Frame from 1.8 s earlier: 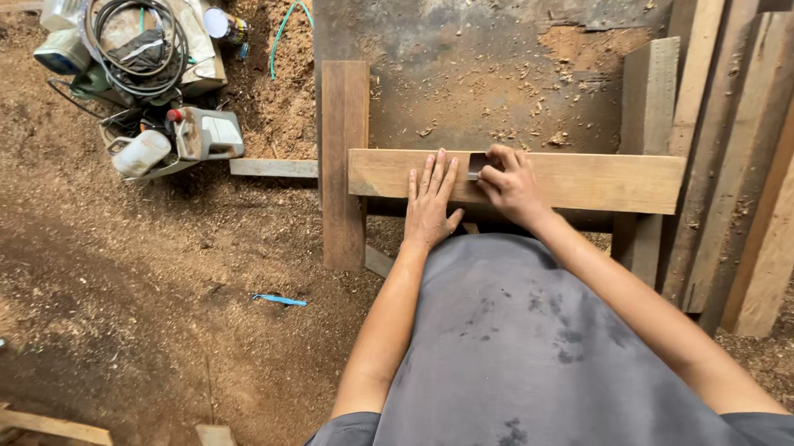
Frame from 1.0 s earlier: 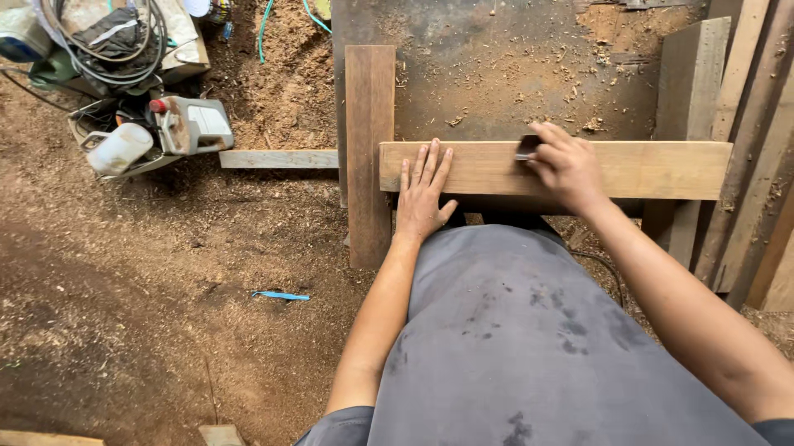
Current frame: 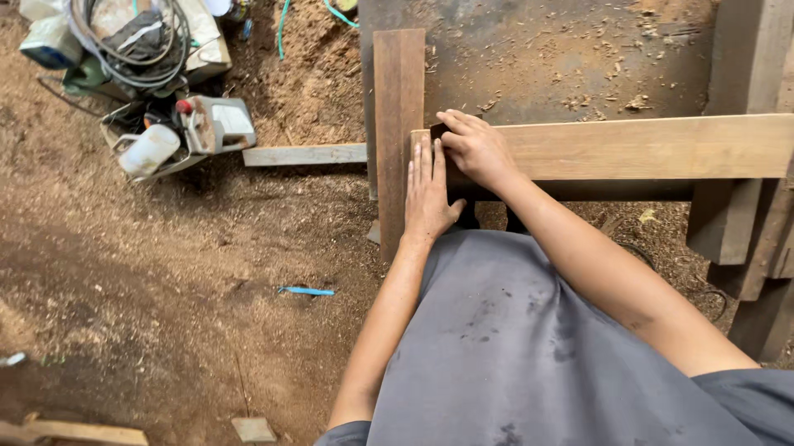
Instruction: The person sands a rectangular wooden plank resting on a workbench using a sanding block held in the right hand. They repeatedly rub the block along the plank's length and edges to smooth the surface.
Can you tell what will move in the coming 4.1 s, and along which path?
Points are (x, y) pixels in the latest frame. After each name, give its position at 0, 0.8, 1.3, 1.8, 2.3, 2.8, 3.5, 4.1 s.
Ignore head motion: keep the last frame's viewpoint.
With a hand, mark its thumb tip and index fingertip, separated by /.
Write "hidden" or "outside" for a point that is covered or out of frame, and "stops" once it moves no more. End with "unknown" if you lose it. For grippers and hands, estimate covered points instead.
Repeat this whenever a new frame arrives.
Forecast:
light wooden plank: (603, 150) (613, 158) (614, 160) (601, 160) (603, 158) (611, 148) (621, 140) (634, 112)
folded piece of sandpaper: (439, 131) (678, 135) (709, 140) (755, 137) (754, 143) outside (675, 129) (735, 96)
left hand: (461, 202)/(435, 140) (538, 196)/(544, 125) (550, 197)/(567, 120) (551, 185)/(603, 127) (562, 168)/(607, 122) (564, 175)/(604, 123) (582, 174)/(608, 117) (594, 142)/(615, 96)
right hand: (451, 151)/(453, 145) (668, 155)/(677, 156) (702, 157)/(712, 156) (734, 151)/(742, 151) (732, 153)/(732, 152) (782, 138)/(771, 130) (668, 146)/(662, 134) (722, 124)/(731, 116)

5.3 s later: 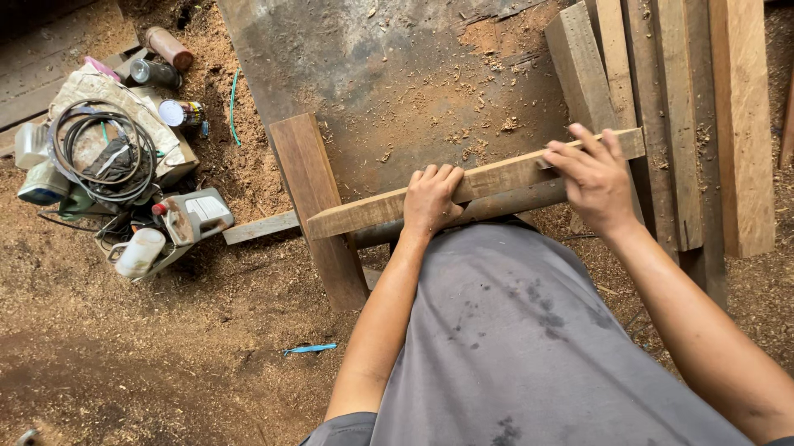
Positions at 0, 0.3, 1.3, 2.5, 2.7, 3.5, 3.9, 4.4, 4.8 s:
folded piece of sandpaper: (546, 162) (513, 167) (604, 155) (578, 155) (586, 152) (590, 143) (582, 143) (587, 137) (577, 146)
left hand: (453, 200)/(458, 178) (452, 197)/(457, 177) (524, 187)/(518, 146) (526, 184)/(522, 148) (521, 184)/(519, 147) (521, 184)/(514, 152) (514, 187)/(507, 156) (512, 188)/(502, 160) (510, 189)/(501, 161)
right hand: (560, 162)/(540, 156) (530, 171)/(514, 162) (619, 165)/(609, 148) (598, 151)/(578, 146) (601, 145)/(583, 141) (606, 144)/(595, 133) (597, 148)/(587, 135) (597, 144)/(595, 131) (589, 155)/(581, 139)

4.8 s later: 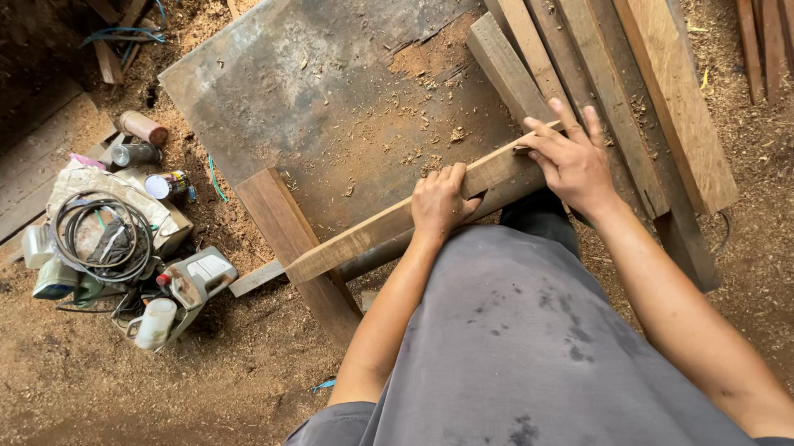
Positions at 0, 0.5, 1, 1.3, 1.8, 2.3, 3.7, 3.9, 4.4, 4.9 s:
folded piece of sandpaper: (522, 149) (512, 158) (492, 165) (481, 167) (509, 164) (499, 166) (547, 161) (495, 178) (491, 182) (497, 175)
right hand: (535, 154)/(524, 141) (523, 154)/(506, 146) (501, 167)/(494, 152) (468, 173)/(481, 156) (505, 157)/(509, 152) (477, 179)/(493, 181) (517, 166)/(526, 168) (484, 180)/(495, 178) (477, 193)/(488, 189) (479, 183)/(489, 178)

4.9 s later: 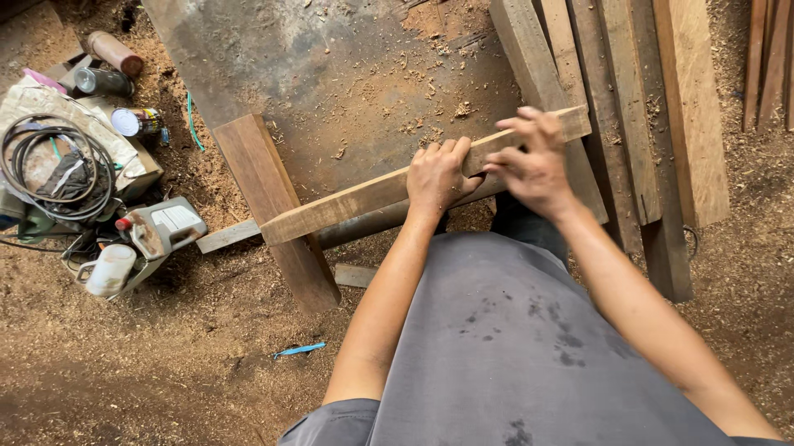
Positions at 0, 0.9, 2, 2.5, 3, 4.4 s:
folded piece of sandpaper: (506, 161) (554, 149) (500, 152) (540, 145) (558, 141) (525, 144)
right hand: (485, 167)/(497, 163) (530, 151)/(543, 149) (479, 169)/(486, 164) (520, 142)/(530, 143) (537, 135)/(546, 133) (514, 142)/(521, 137)

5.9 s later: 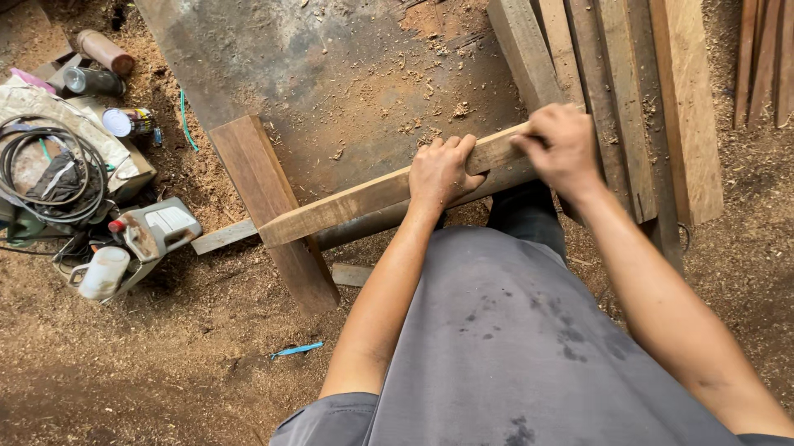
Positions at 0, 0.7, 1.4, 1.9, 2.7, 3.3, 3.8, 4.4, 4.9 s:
folded piece of sandpaper: (533, 140) (580, 111) (540, 133) (555, 121) (516, 126) (570, 126) (579, 85) (528, 126) (459, 145)
left hand: (480, 176)/(466, 149) (481, 176)/(466, 148) (489, 171)/(480, 141) (491, 166)/(481, 136) (493, 166)/(480, 133) (485, 169)/(477, 133) (485, 167)/(474, 139) (485, 167)/(471, 124) (461, 169)/(444, 139)
right hand: (515, 139)/(529, 137) (567, 98)/(580, 110) (523, 126)/(536, 132) (536, 125)/(550, 118) (503, 125)/(517, 121) (546, 120)/(557, 128) (562, 72)/(579, 88) (521, 132)/(534, 123) (463, 150)/(462, 145)

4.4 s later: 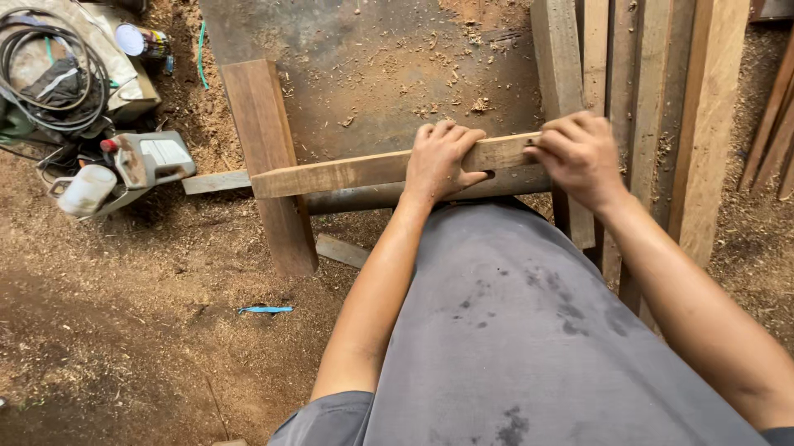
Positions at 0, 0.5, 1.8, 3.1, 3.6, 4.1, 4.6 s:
folded piece of sandpaper: (535, 147) (463, 150) (489, 149) (511, 155) (493, 152) (481, 159) (486, 167)
left hand: (484, 178)/(480, 132) (460, 175)/(451, 141) (457, 180)/(450, 136) (445, 185)/(433, 153) (442, 186)/(426, 155) (430, 189)/(423, 156) (431, 190)/(426, 156)
right hand: (526, 151)/(541, 145) (466, 156)/(467, 151) (483, 150)/(487, 149) (514, 156)/(513, 153) (493, 153)/(493, 154) (482, 159)/(481, 155) (485, 165)/(476, 165)

